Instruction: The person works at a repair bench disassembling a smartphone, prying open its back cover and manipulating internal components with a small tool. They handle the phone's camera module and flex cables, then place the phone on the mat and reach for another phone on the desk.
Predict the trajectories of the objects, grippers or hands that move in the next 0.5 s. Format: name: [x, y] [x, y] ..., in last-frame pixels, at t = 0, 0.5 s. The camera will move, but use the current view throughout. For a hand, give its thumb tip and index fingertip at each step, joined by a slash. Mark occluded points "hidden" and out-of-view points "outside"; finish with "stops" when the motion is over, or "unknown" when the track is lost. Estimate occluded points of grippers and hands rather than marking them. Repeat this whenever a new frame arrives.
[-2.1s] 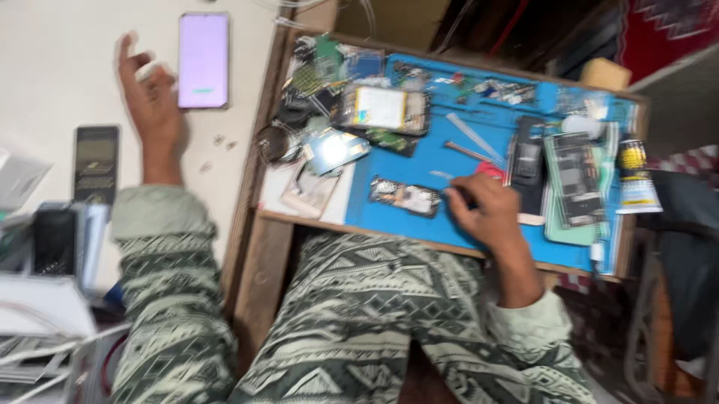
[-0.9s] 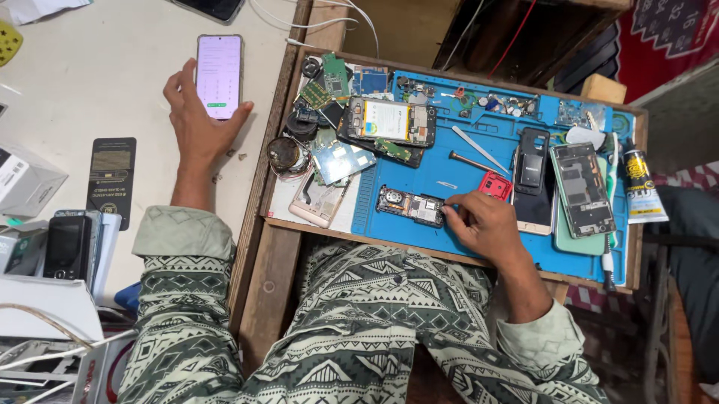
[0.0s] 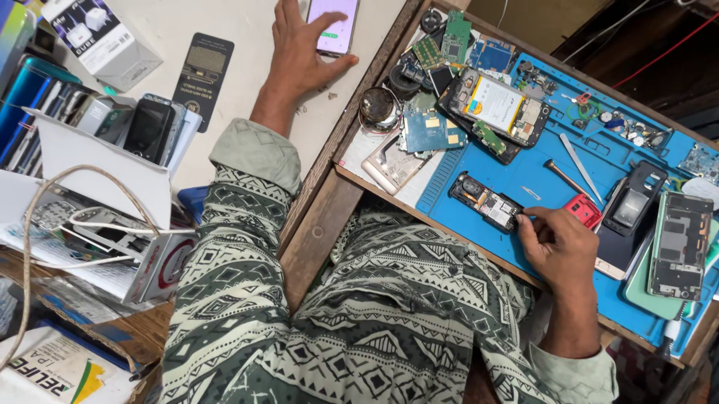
left hand: [358, 60]/[344, 14] [358, 64]/outside

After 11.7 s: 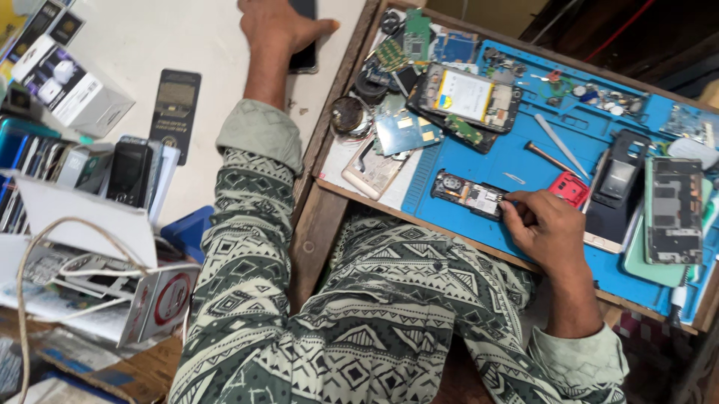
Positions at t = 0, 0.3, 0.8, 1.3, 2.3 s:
smartphone in a clear case: [302, 30] [292, 22] outside outside hidden
left hand: [340, 26]/outside [319, 18]/outside outside outside outside

